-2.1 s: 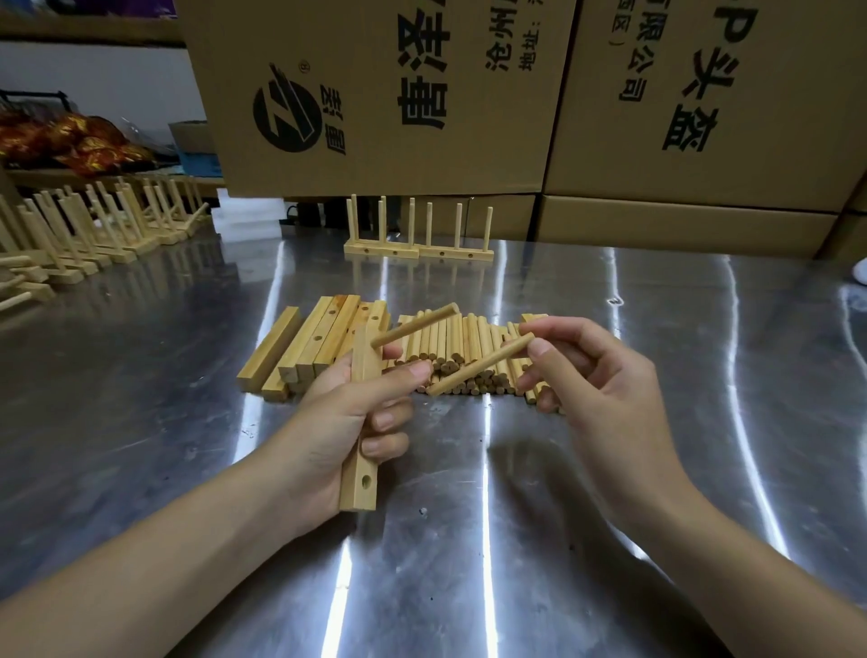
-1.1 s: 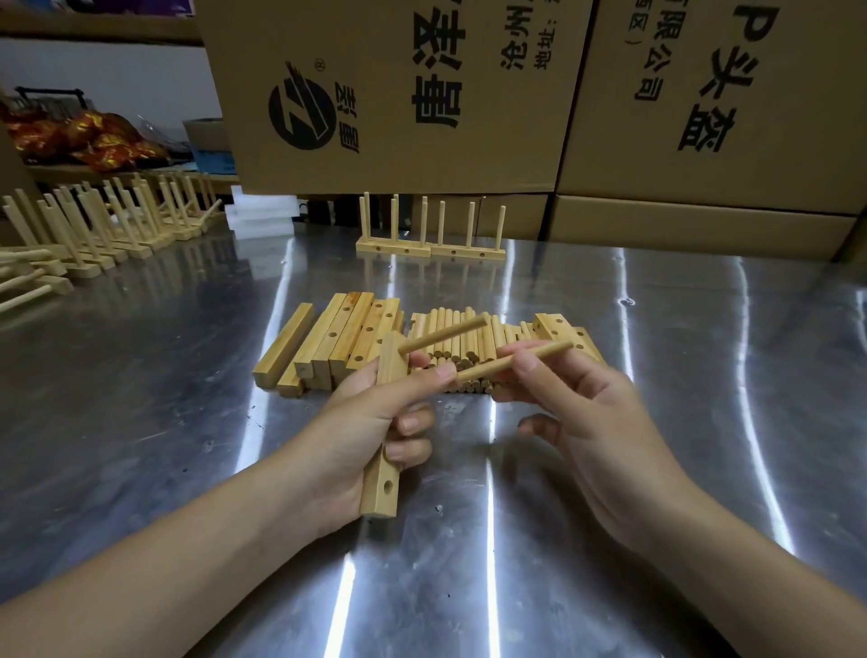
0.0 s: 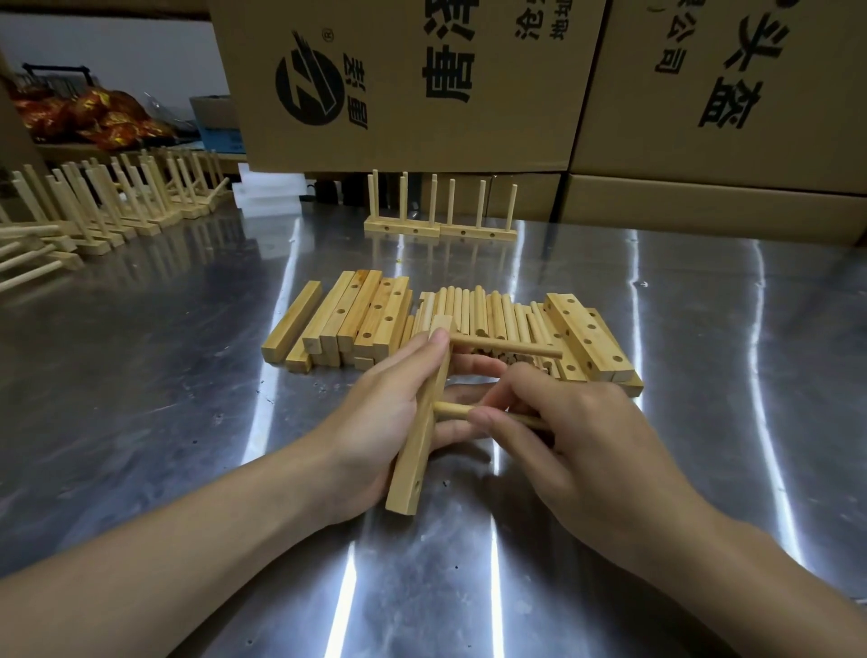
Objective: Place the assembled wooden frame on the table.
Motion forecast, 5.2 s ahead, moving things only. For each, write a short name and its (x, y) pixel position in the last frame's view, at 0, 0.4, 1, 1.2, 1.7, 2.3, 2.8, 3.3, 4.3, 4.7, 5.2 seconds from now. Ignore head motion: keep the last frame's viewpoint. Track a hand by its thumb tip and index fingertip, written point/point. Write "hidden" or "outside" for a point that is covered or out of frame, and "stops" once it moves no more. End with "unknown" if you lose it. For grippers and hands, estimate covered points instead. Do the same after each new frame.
wooden bar with holes and peg: (421, 414) (449, 377) (457, 377) (456, 372) (432, 348) (436, 361) (437, 353) (438, 361) (413, 309) (421, 315) (427, 325)
round wooden stick: (493, 415) (513, 390) (519, 387) (520, 384) (504, 352) (506, 358) (503, 359) (504, 362) (444, 253) (458, 262) (468, 276)
left hand: (442, 332)/(487, 345) (449, 324)/(496, 353) (467, 344)/(472, 380) (460, 335)/(468, 378) (427, 299)/(462, 343) (437, 316)/(462, 366) (437, 314)/(429, 372) (439, 317)/(451, 368) (399, 289)/(425, 314) (406, 293)/(437, 318) (414, 300)/(441, 324)
right hand: (475, 407)/(485, 423) (508, 362)/(508, 418) (511, 368)/(517, 426) (510, 369)/(506, 417) (544, 346)/(572, 400) (544, 345)/(576, 393) (532, 339)/(566, 409) (539, 331)/(565, 398) (540, 379)/(541, 352) (548, 371)/(554, 373) (546, 365)/(551, 354)

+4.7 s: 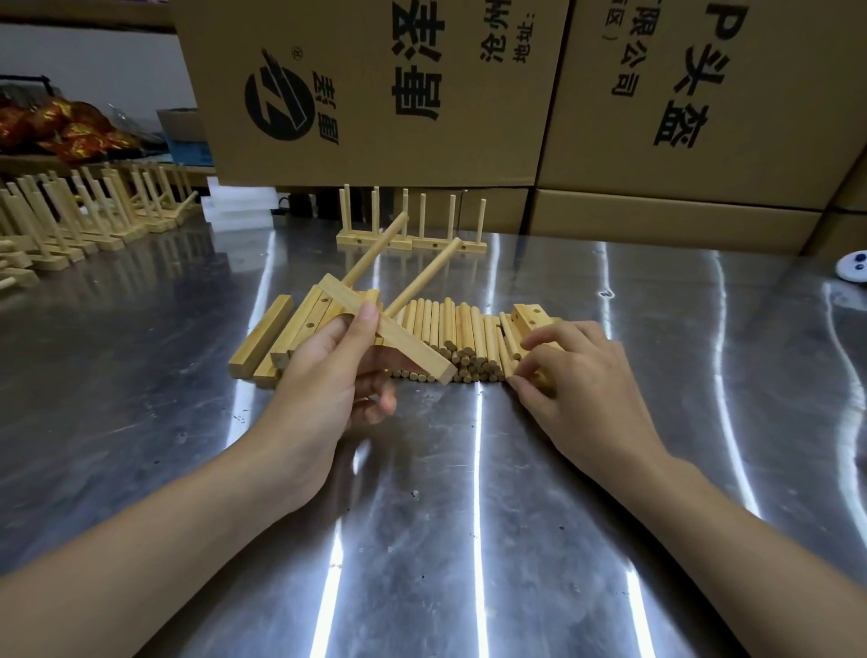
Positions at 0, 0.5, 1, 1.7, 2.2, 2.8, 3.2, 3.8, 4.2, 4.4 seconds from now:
wooden bar with holes and peg: (387, 328) (393, 338) (394, 341) (384, 322) (396, 309) (400, 307) (409, 304) (412, 296) (425, 314) (441, 297)
round wooden stick: (423, 277) (433, 290) (437, 297) (421, 277) (452, 271) (461, 279) (472, 285) (479, 283) (492, 309) (507, 323)
round wooden stick: hidden hidden hidden (501, 337) (495, 344) (488, 348) (488, 354) (487, 358) (486, 370) (492, 387)
left hand: (372, 307)/(404, 331) (380, 314)/(407, 337) (381, 315)/(408, 341) (397, 319)/(398, 284) (421, 356)/(434, 312) (422, 363)/(437, 333) (422, 359)/(440, 334) (418, 351)/(440, 324) (425, 354)/(443, 340) (434, 377)/(443, 329)
right hand: (515, 380)/(520, 382) (513, 374)/(518, 363) (510, 376)/(517, 383) (556, 333)/(554, 327) (548, 331)/(548, 325) (534, 336)/(531, 334) (532, 337)/(542, 371) (511, 358)/(512, 377) (514, 352)/(543, 398) (496, 354)/(546, 418)

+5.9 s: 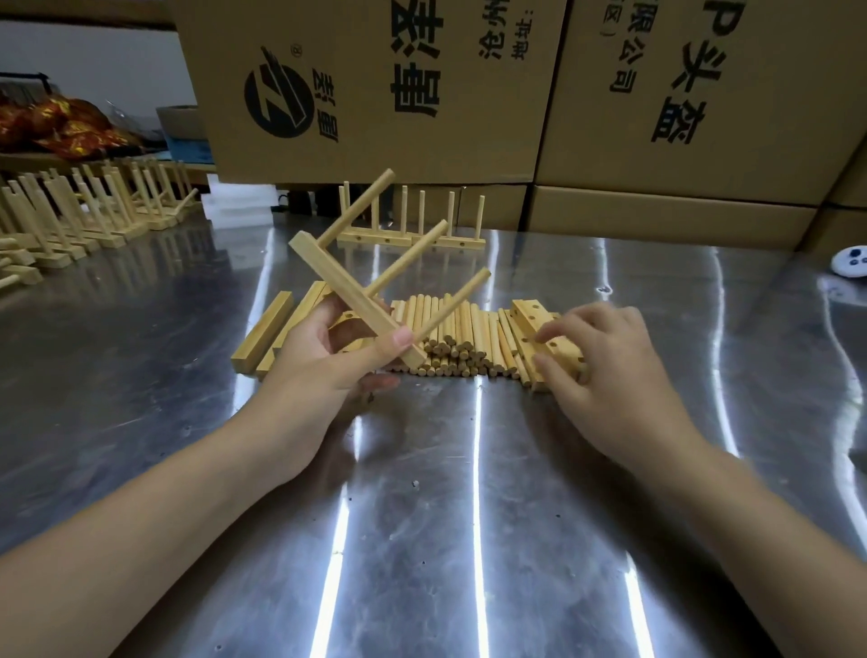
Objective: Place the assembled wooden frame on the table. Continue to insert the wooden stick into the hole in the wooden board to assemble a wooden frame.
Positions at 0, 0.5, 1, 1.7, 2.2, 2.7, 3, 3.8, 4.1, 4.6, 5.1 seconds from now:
wooden bar with holes and peg: (359, 300) (370, 313) (375, 317) (420, 346) (518, 261) (478, 269) (456, 246) (449, 243) stops
round wooden stick: (406, 258) (412, 266) (416, 272) (406, 313) (546, 203) (480, 235) (460, 218) (451, 213) stops
round wooden stick: (452, 304) (460, 307) (461, 311) (435, 376) (605, 234) (516, 235) (491, 223) (480, 218) stops
left hand: (408, 329)/(387, 299) (416, 332)/(353, 257) (407, 330)/(368, 274) (428, 371)/(428, 317) (442, 365)/(434, 328) (437, 368)/(454, 357) (435, 362)/(455, 359) (441, 361)/(451, 365) (436, 361)/(451, 363) (399, 341)/(417, 344) (281, 314)/(269, 315)
right hand: (540, 354)/(537, 343) (523, 380)/(517, 345) (515, 387)/(515, 366) (435, 438)/(448, 387) (571, 279)/(571, 283) (516, 255)/(516, 251) (488, 239)/(489, 241) (508, 248)/(519, 265) (546, 299)/(576, 337) (550, 332)/(593, 357) (554, 333)/(594, 362)

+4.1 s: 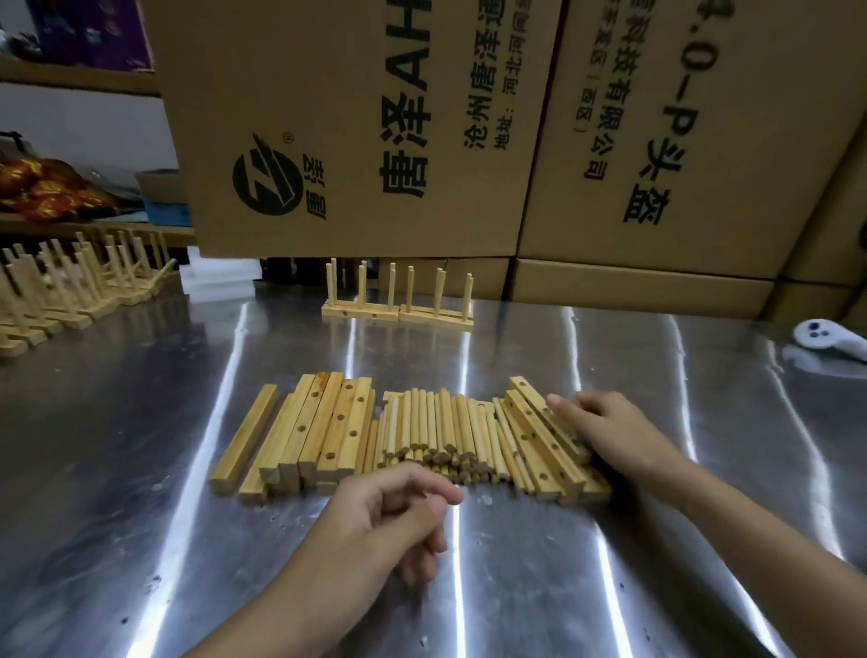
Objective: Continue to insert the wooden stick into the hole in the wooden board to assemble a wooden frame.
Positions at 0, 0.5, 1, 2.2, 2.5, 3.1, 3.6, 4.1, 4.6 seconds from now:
wooden bar with three holes: (244, 437) (244, 437) (249, 430) (446, 554) (445, 575) (438, 561) (432, 545) (430, 552) (418, 554)
round wooden stick: hidden hidden hidden hidden hidden hidden (542, 405) (493, 434) (477, 447)
left hand: (443, 500)/(459, 498) (401, 473)/(422, 482) (263, 419)/(248, 419) (429, 551)/(441, 526) (433, 574)/(436, 561) (410, 576)/(433, 516) (420, 473)/(408, 433) (410, 462)/(429, 438) (405, 460)/(404, 441)
right hand: (544, 397)/(576, 436) (553, 437)/(598, 466) (556, 438)/(599, 470) (555, 436)/(596, 470) (559, 434)/(586, 459) (514, 499)/(531, 494) (597, 402)/(584, 402) (554, 428)/(549, 426) (544, 450)/(539, 444)

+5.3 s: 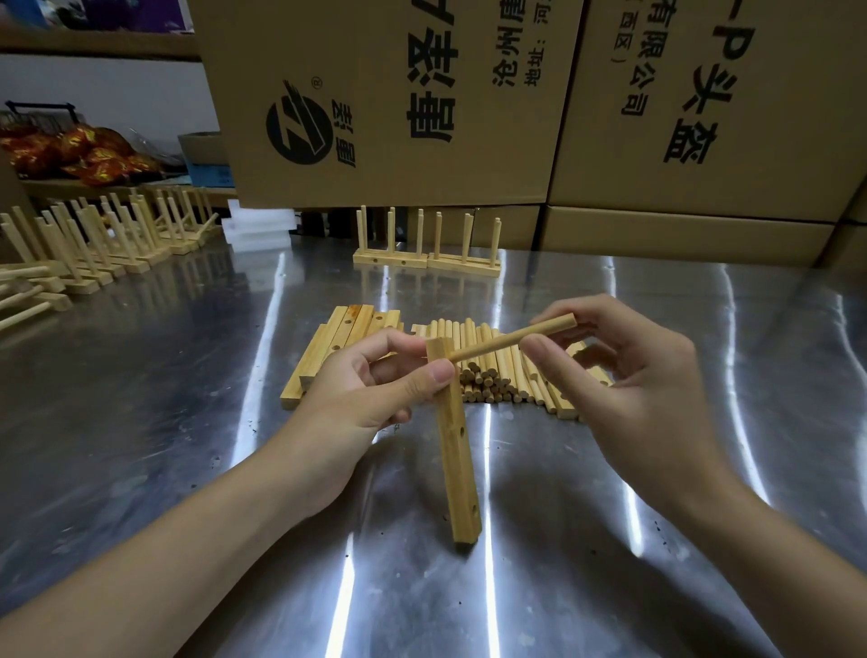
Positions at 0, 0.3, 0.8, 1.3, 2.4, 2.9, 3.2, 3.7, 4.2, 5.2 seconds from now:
wooden bar with three holes: (454, 441) (471, 466) (461, 442) (439, 435) (436, 434) (439, 436) (443, 430) (429, 424) (430, 390) (430, 379)
round wooden stick: (512, 338) (525, 334) (507, 360) (519, 370) (531, 363) (524, 374) (511, 374) (495, 374) (503, 359) (495, 368)
left hand: (448, 369)/(435, 355) (464, 385)/(458, 371) (452, 361)/(456, 356) (447, 370)/(451, 351) (447, 353)/(449, 341) (448, 359)/(452, 342) (454, 376)/(454, 347) (456, 379)/(459, 341) (438, 343)/(464, 288) (451, 355)/(466, 289)
right hand: (530, 346)/(533, 336) (504, 359)/(487, 348) (529, 370)/(504, 398) (514, 365)/(512, 377) (514, 368)/(523, 364) (502, 376)/(508, 371) (499, 365)/(507, 399) (492, 358)/(512, 433) (498, 355)/(489, 392) (495, 348)/(498, 404)

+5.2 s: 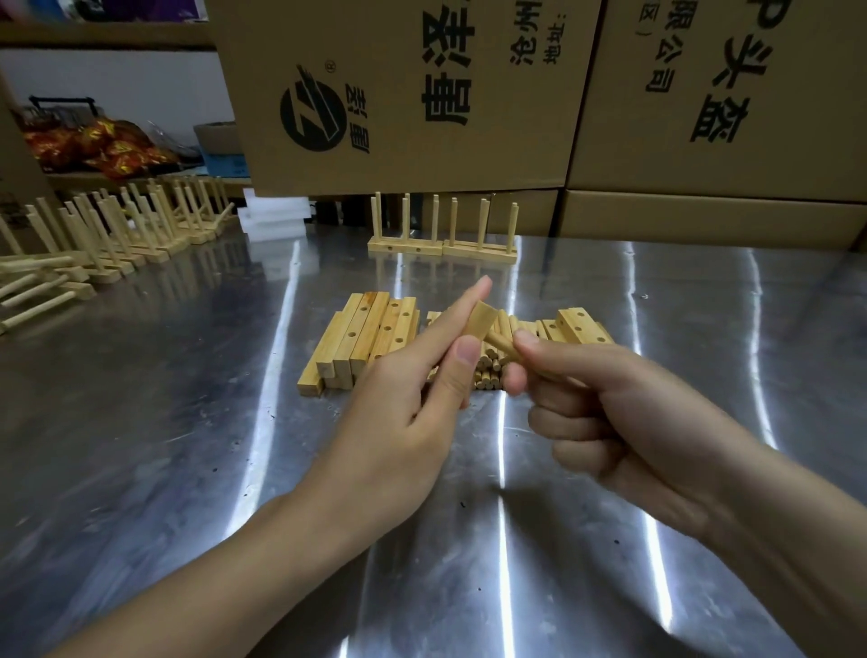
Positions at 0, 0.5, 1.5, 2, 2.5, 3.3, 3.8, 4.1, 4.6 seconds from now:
wooden bar with three holes: (450, 364) (447, 371) (431, 378) (419, 373) (412, 394) (396, 381) (419, 395) (462, 359) (490, 357)
round wooden stick: (518, 353) (506, 357) (511, 352) (494, 343) (489, 336) (445, 285) (485, 304) (497, 259) (551, 261)
round wooden stick: hidden hidden hidden hidden (579, 321) (489, 332) (524, 327) (542, 329) (555, 363)
left hand: (472, 339)/(487, 272) (466, 349)/(480, 288) (439, 339)/(454, 294) (417, 335)/(438, 288) (417, 331)/(440, 294) (453, 344)/(439, 313) (466, 349)/(466, 336) (460, 302)/(496, 303) (490, 288)/(518, 301)
right hand: (517, 332)/(520, 389) (501, 348)/(512, 407) (614, 282)/(590, 323) (545, 392)/(546, 356) (606, 313)/(602, 316) (545, 348)/(544, 332) (547, 314)/(526, 319) (543, 326)/(510, 322) (526, 363)/(525, 348)

